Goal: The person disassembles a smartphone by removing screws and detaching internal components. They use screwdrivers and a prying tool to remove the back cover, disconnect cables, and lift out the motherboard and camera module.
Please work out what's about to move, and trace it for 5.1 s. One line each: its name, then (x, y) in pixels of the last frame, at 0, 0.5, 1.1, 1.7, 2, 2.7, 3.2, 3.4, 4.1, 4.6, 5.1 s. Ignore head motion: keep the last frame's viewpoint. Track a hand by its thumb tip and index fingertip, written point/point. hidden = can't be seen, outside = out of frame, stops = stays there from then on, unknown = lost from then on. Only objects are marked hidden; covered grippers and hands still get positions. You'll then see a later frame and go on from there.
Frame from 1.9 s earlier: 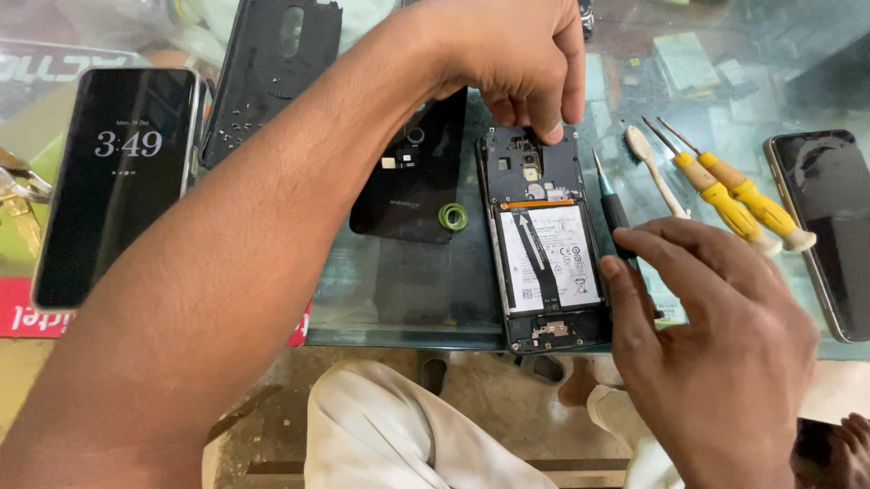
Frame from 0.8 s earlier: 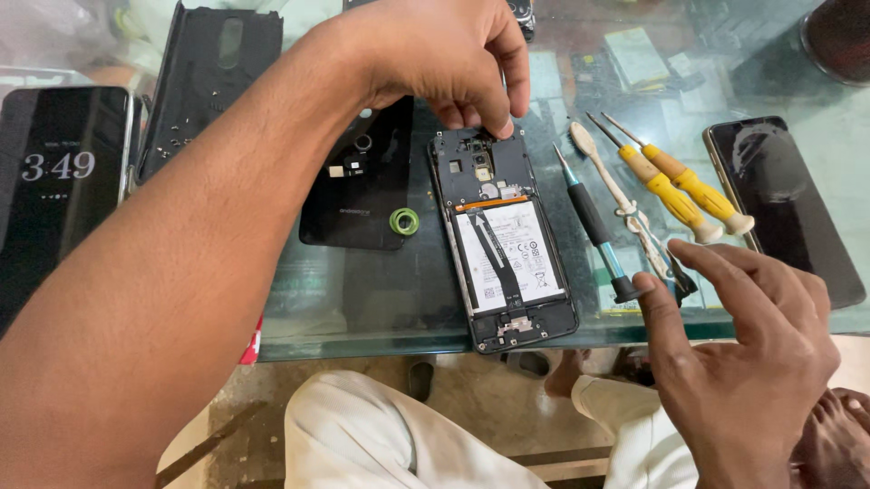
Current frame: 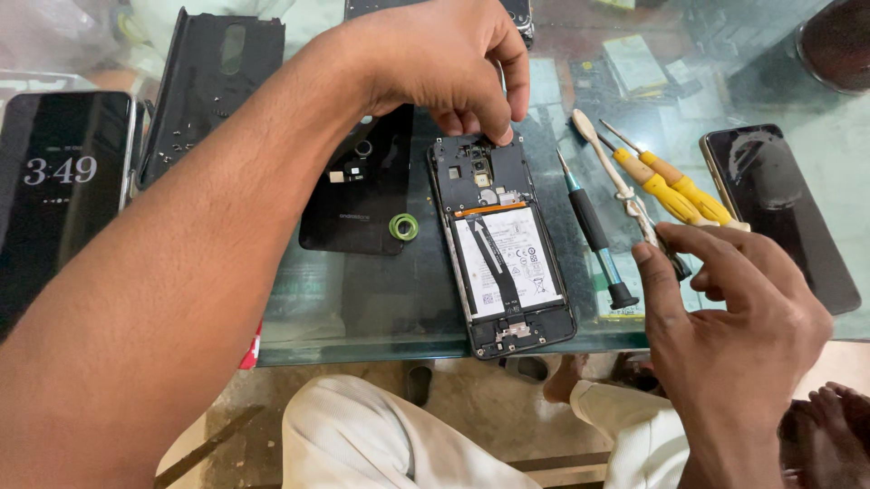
opened smartphone with exposed battery: (502, 244) (506, 243) (515, 238) (520, 235) (523, 234) (540, 244) (543, 249) (542, 249) (551, 249) (548, 248) (541, 246)
black motherboard cover plate: (483, 170) (487, 168) (494, 165) (497, 162) (499, 161) (508, 172) (517, 175) (508, 174) (524, 177) (522, 173) (516, 174)
yellow screwdriver: (658, 187) (648, 180) (660, 158) (578, 137) (542, 142) (510, 164) (561, 142) (577, 137) (575, 138) (570, 141) (768, 138)
left hand: (500, 144)/(506, 120) (502, 145)/(509, 117) (502, 151)/(513, 117) (506, 144)/(514, 115) (508, 142)/(514, 118) (524, 156)/(531, 136) (533, 155)/(557, 130) (533, 145)/(551, 131) (535, 156)/(551, 143) (535, 157)/(550, 141) (525, 152)/(536, 126)
right hand: (650, 249)/(678, 229) (683, 215)/(714, 199) (703, 166)/(707, 137) (603, 105)/(592, 103) (547, 103)/(603, 111) (525, 157)/(561, 157) (548, 181)/(522, 177) (580, 186)/(570, 160) (548, 167)/(527, 139) (558, 187)/(540, 123) (674, 119)/(670, 94)

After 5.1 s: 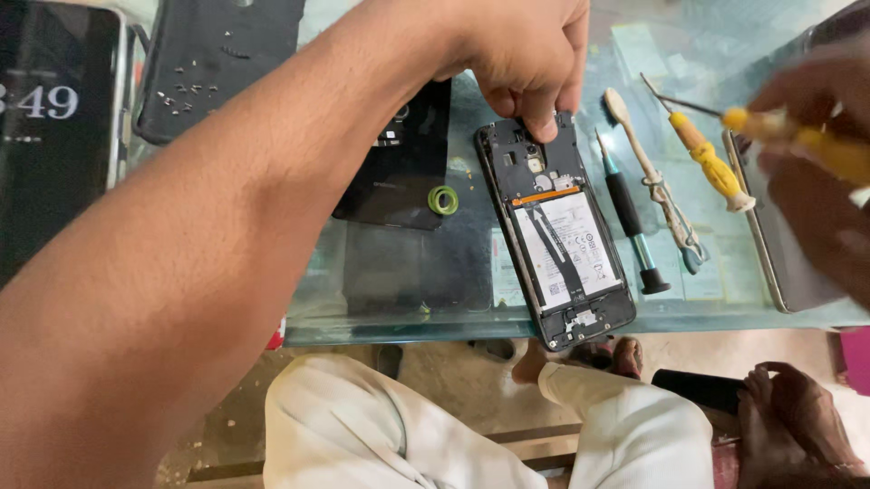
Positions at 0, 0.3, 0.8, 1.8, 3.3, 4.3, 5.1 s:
opened smartphone with exposed battery: (555, 231) (542, 231) stops
black motherboard cover plate: (536, 156) (525, 154) (524, 157) stops
black and teal screwdriver: (625, 208) (625, 208) (622, 207) (624, 227) (638, 227) stops
yellow screwdriver: (813, 140) (726, 226) (717, 213) (717, 213) (717, 213) (765, 148) (660, 104)
left hand: (549, 134)/(560, 108) (534, 137)/(552, 107) (534, 136)/(550, 110) (531, 135)/(542, 105) (530, 138)/(545, 109) stops
right hand: (703, 114)/(700, 88) (703, 235)/(721, 227) (641, 262)/(657, 235) (651, 247)/(656, 210) (647, 251)/(666, 222) (767, 179)/(784, 154) (658, 129)/(743, 50)

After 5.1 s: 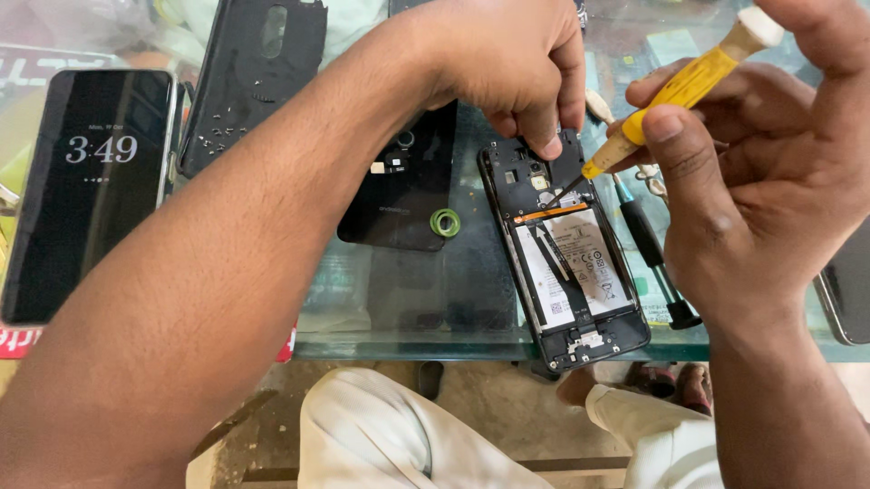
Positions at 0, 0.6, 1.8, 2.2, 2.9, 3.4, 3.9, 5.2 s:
yellow screwdriver: (655, 115) (663, 115) (644, 116) (647, 118) (660, 124) (682, 139) (668, 146) (768, 250)
right hand: (676, 139)/(763, 51) (682, 144)/(768, 55) (588, 167)/(773, 9) (583, 179)/(777, 2) (593, 168)/(773, 13) (637, 162)/(817, 6) (626, 171)/(774, 45) (749, 254)/(772, 264)

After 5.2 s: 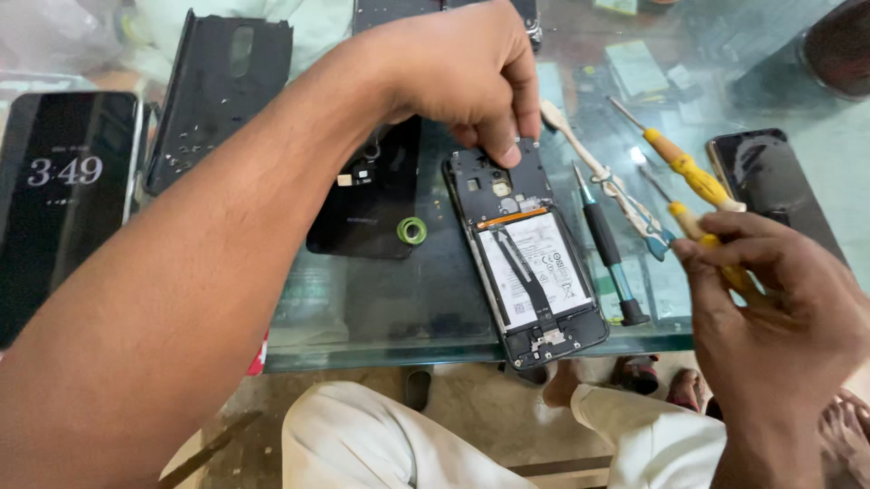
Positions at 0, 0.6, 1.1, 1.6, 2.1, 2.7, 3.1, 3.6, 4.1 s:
black and teal screwdriver: (604, 238) (624, 239) (607, 251) (603, 248) (605, 247) (615, 243) (613, 238) (615, 233) (623, 212)
yellow screwdriver: (710, 244) (691, 232) stops
left hand: (510, 160)/(525, 135) (509, 162)/(523, 138) (510, 163)/(526, 135) (512, 162)/(528, 136) (514, 161)/(527, 135) (531, 135)/(539, 103) (519, 224)/(508, 174) (520, 199)/(509, 186) (194, 126)/(182, 112)
right hand: (700, 250)/(720, 259) (661, 281)/(665, 250) (657, 276)/(657, 248) (651, 271)/(652, 246) (651, 272)/(655, 246) (668, 267)/(670, 240) (661, 256)/(661, 235) (662, 252)/(663, 226) (675, 244)/(656, 217)

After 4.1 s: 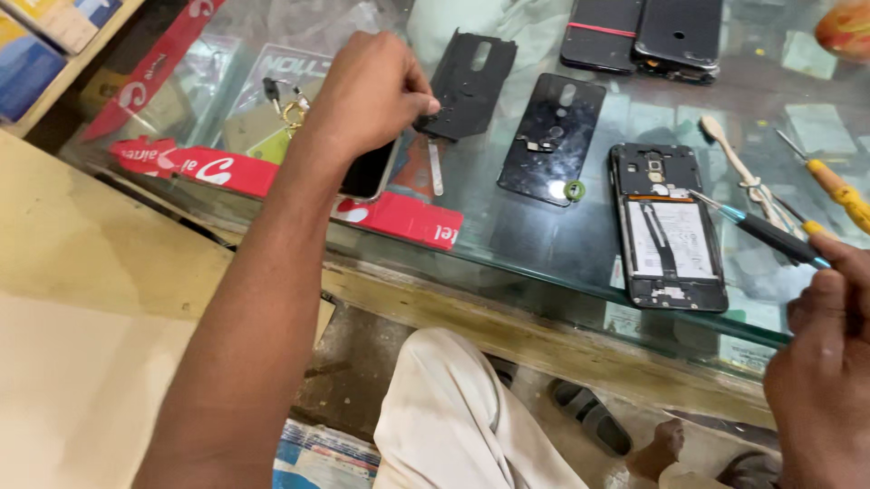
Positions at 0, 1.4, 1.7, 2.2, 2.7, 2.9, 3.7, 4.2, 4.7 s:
black motherboard cover plate: (657, 170) (670, 179) (662, 176) (660, 162) (732, 148) (747, 128) (742, 159) (745, 160) (720, 197)
black and teal screwdriver: (775, 238) (762, 223) stops
left hand: (433, 103)/(429, 93) (632, 202)/(643, 146) (640, 184)/(665, 139) (667, 146)/(680, 127) (741, 135)/(745, 108) (705, 132)/(731, 97) (716, 156)/(746, 132) (719, 158)/(750, 141) (733, 170)/(762, 149)
right hand: (831, 282)/(814, 253) (740, 282)/(771, 262) (662, 325)/(720, 278) (658, 335)/(716, 294) (772, 182)/(798, 127) (769, 154)/(770, 129) (773, 178)/(764, 167) (776, 180)/(772, 167) (764, 175)/(787, 134)

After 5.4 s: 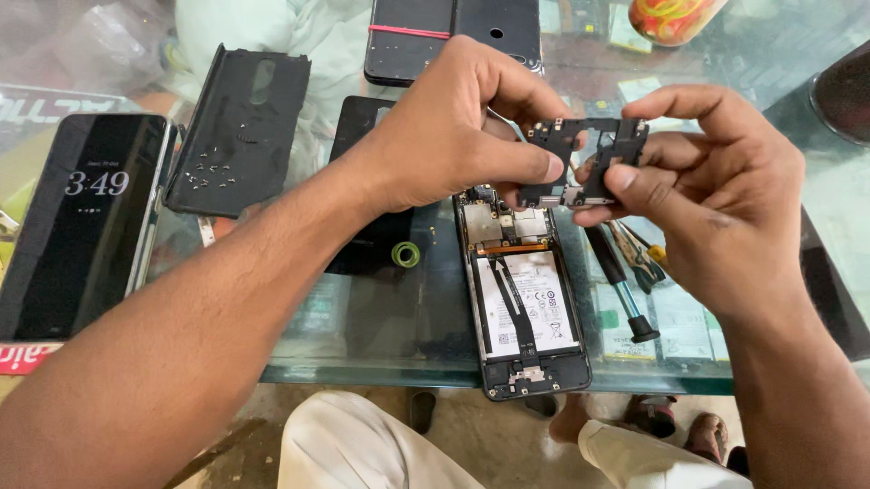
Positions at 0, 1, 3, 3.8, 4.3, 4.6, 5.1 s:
black motherboard cover plate: (582, 162) (586, 161) (527, 40) (362, 102) (341, 103) stops
left hand: (555, 168)/(578, 140) (547, 156)/(581, 134) (507, 41)/(475, 8) (372, 55)/(375, 33) (504, 175)/(512, 163) (505, 170)/(520, 160) (480, 208)/(518, 198)
right hand: (622, 166)/(626, 110) (627, 157)/(624, 121) (791, 299)/(790, 259) (691, 378)/(716, 315) (693, 384)/(710, 325) (704, 396)/(717, 338) (705, 392)/(715, 337)

